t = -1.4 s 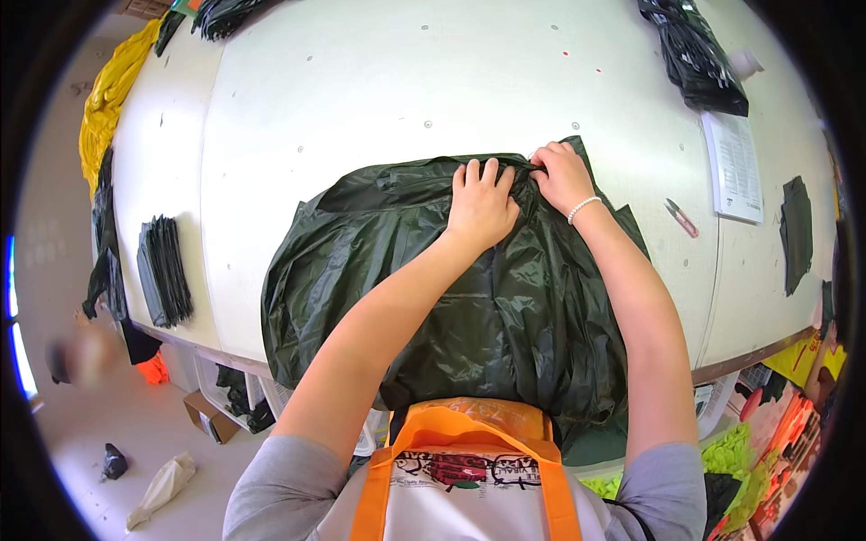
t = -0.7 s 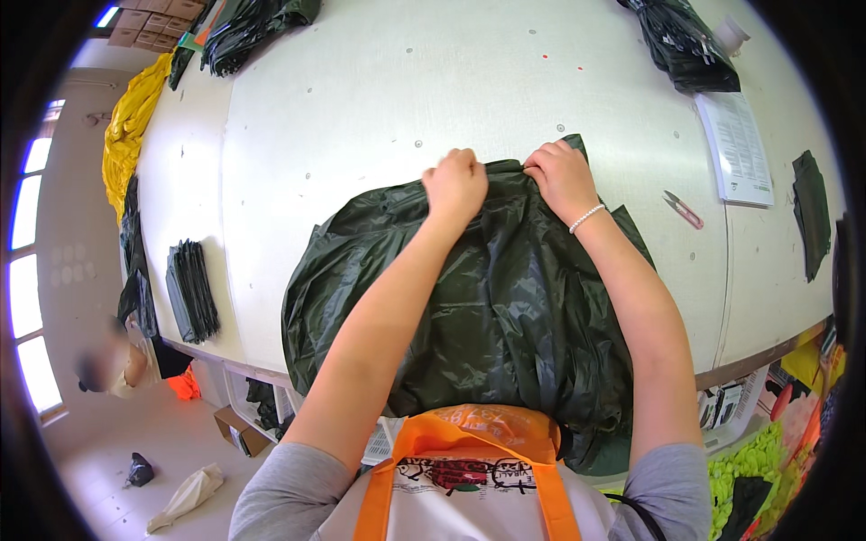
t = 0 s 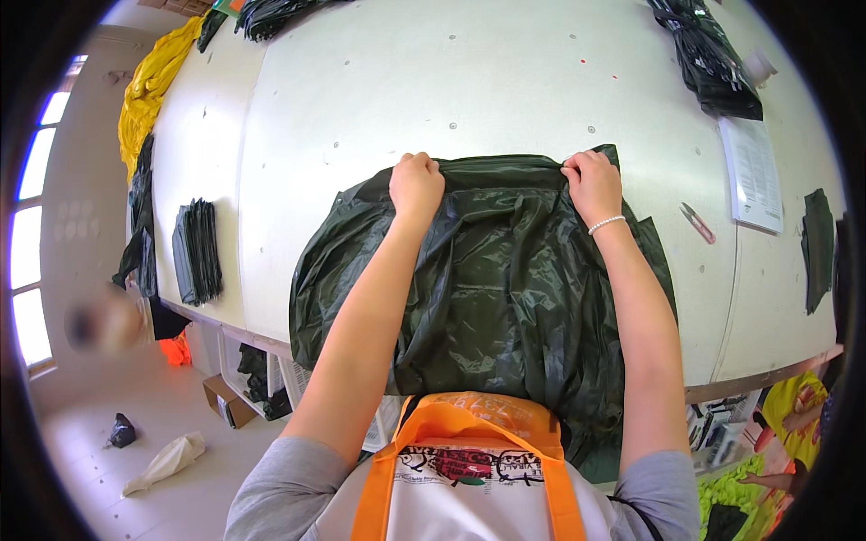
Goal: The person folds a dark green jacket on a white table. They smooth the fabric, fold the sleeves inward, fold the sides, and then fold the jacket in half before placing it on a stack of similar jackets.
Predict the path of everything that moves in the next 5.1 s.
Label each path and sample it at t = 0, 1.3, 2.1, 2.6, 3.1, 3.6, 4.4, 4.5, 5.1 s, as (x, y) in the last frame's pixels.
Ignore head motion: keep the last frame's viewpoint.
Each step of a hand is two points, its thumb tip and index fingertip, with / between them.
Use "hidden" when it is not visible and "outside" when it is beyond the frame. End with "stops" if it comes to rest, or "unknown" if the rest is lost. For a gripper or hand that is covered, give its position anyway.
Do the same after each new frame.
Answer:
dark green jacket: (484, 277) (481, 289) (451, 283) (420, 278) (409, 269) (501, 253) (566, 272) (567, 268) (528, 277)
pink thread snips: (698, 223) (698, 223) (701, 231) (443, 151) (420, 160) (659, 210) (639, 212) (639, 208) (592, 264)
left hand: (434, 163)/(429, 170) (440, 171)/(439, 174) (403, 186)/(402, 175) (401, 165)/(402, 164) (394, 163)/(394, 162) (493, 253)/(491, 248) (602, 163)/(599, 160) (599, 148)/(597, 146) (555, 157)/(568, 144)
right hand: (566, 168)/(571, 170) (572, 172)/(577, 174) (701, 238)/(706, 228) (451, 162)/(455, 151) (425, 170)/(430, 167) (643, 198)/(646, 197) (627, 213)/(635, 208) (626, 208)/(637, 203) (603, 258)/(595, 242)

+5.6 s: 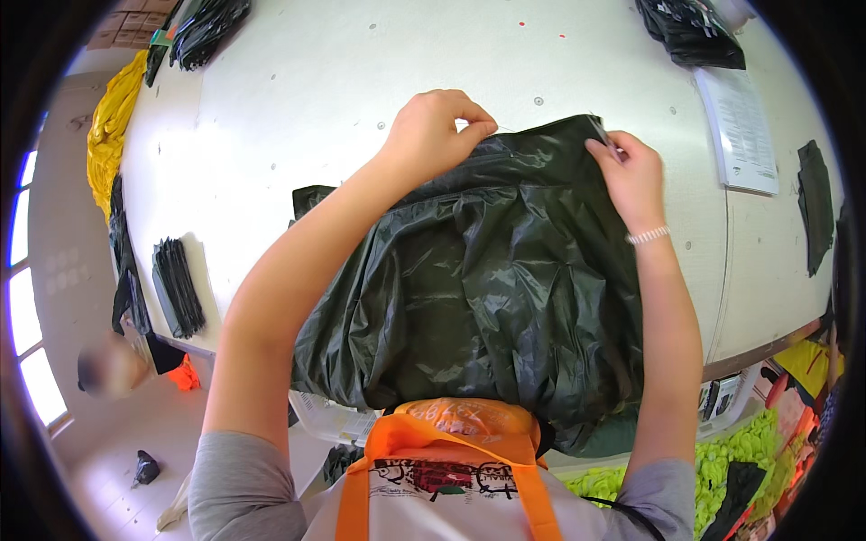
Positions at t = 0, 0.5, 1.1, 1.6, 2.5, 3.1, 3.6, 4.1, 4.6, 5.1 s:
dark green jacket: (471, 277) (470, 274) (461, 289) (472, 270) (416, 305) (327, 356) (325, 381) (332, 395) (331, 389) (316, 380)
pink thread snips: (606, 139) (549, 104) (527, 158) (599, 112) (389, 185) (245, 269) (245, 317) (248, 344) (250, 332) (252, 323)
left hand: (486, 130)/(483, 127) (497, 109)/(494, 110) (497, 135)/(500, 135) (439, 251)/(438, 245) (320, 251)/(299, 243) (281, 286)/(267, 293) (275, 294)/(265, 290) (291, 305)/(272, 318) (286, 304)/(271, 313) (256, 298)/(259, 299)
right hand: (593, 144)/(603, 138) (540, 107)/(551, 101) (529, 165)/(540, 169) (589, 119)/(594, 120) (629, 150)/(630, 152) (275, 254)/(270, 246) (272, 302)/(278, 278) (274, 325)/(281, 315) (278, 313)/(279, 301) (284, 303)/(275, 286)

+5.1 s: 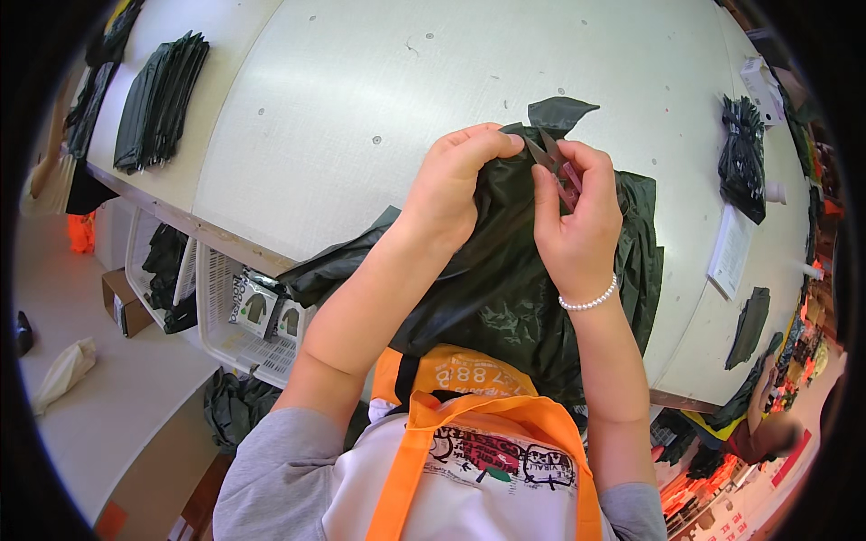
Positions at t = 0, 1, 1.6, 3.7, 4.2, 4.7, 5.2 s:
dark green jacket: (501, 270) (548, 240) (577, 266) (594, 204) (531, 176) (509, 165) (508, 195)
pink thread snips: (559, 166) (593, 159) (699, 325) stops
left hand: (512, 140)/(516, 143) (506, 115)/(495, 96) (570, 270)/(549, 234) unknown
right hand: (539, 169)/(562, 150) (561, 160)/(577, 151) (678, 290)/(681, 291) unknown

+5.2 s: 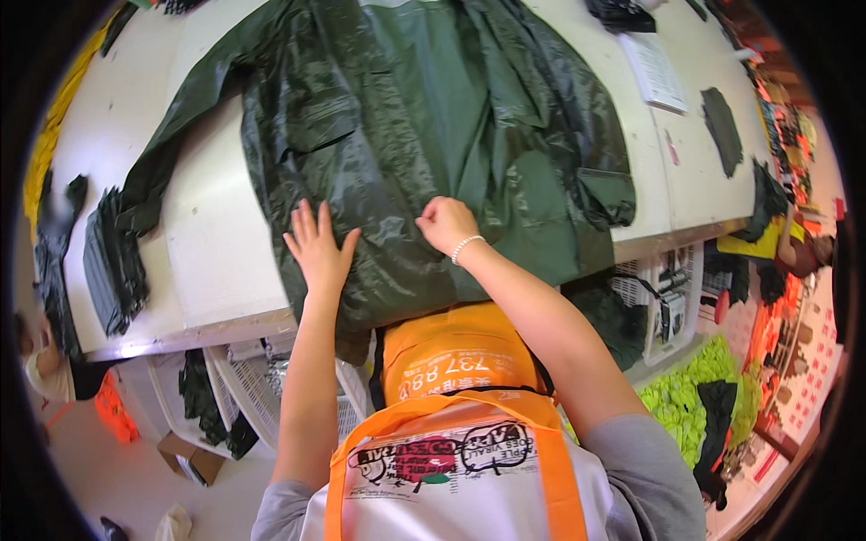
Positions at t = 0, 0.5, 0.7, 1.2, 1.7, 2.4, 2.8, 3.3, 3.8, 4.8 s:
dark green jacket: (419, 142) (440, 141) (437, 139) (467, 149) (437, 149) (442, 153) (436, 158) (439, 152) (438, 157) (416, 176)
left hand: (357, 232)/(331, 206) (407, 242)/(412, 237) (411, 244)/(407, 244) (436, 230)/(438, 228) (502, 221)/(501, 222) (504, 221)/(506, 223) (495, 229)/(497, 227) (484, 252)/(484, 256) (488, 255)/(486, 267) (481, 361)/(478, 365)
right hand: (419, 221)/(428, 216) (427, 223)/(433, 227) (518, 211)/(523, 198) (626, 178)/(615, 179) (518, 210)/(516, 215) (524, 262)/(531, 259) (528, 264)/(526, 271) (507, 254)/(505, 262) (504, 251)/(502, 258) (426, 41)/(426, 40)

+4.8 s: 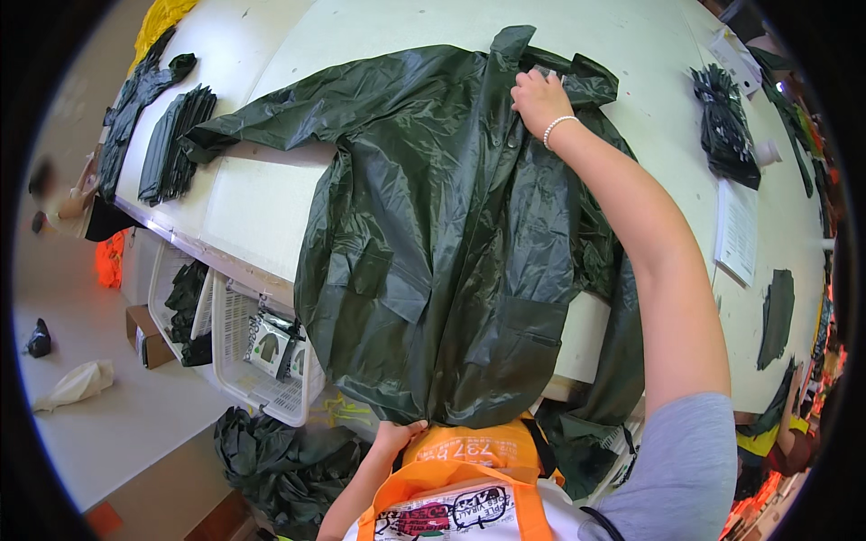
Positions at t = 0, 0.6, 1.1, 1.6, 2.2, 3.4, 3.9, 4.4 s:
dark green jacket: (453, 230) (479, 200) (488, 195) (488, 188) (480, 188) (492, 178) (486, 194) (478, 196)
left hand: (423, 423)/(418, 424) (504, 154)/(507, 121) (513, 181)/(510, 129) (520, 180)/(508, 128) (524, 183)/(510, 131) (525, 92)/(518, 101) (524, 100)/(509, 103) (504, 156)/(478, 166)
right hand: (524, 105)/(525, 104) (524, 126)/(532, 128) (548, 138)/(554, 146) (522, 157)/(526, 143) (531, 159)/(532, 153) (530, 101)/(531, 98) (521, 133)/(536, 101) (501, 173)/(505, 173)

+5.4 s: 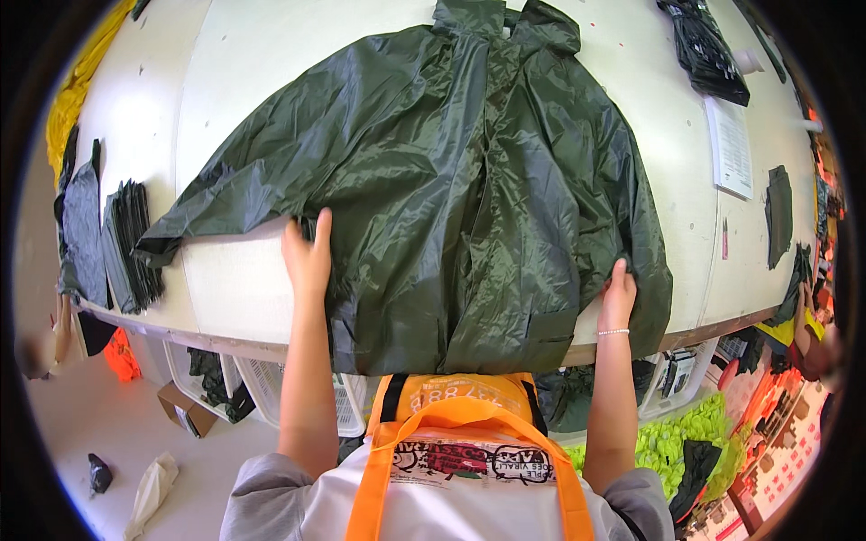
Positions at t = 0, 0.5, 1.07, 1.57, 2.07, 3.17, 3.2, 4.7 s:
dark green jacket: (474, 196) (472, 198) (468, 191) (464, 191) (477, 187) (506, 233) (506, 233) (491, 264)
left hand: (321, 215)/(301, 222) (274, 131)/(247, 141) (309, 294)/(317, 297) (390, 216)/(383, 208) (487, 190)/(479, 206) (477, 299)/(468, 265) (477, 298)/(468, 264) (343, 364)/(353, 352)
right hand: (626, 262)/(609, 276) (704, 143)/(715, 153) (638, 284)/(630, 302) (525, 230)/(545, 212) (495, 203)/(497, 199) (573, 392)/(584, 377) (570, 393)/(582, 379) (641, 351)/(638, 349)

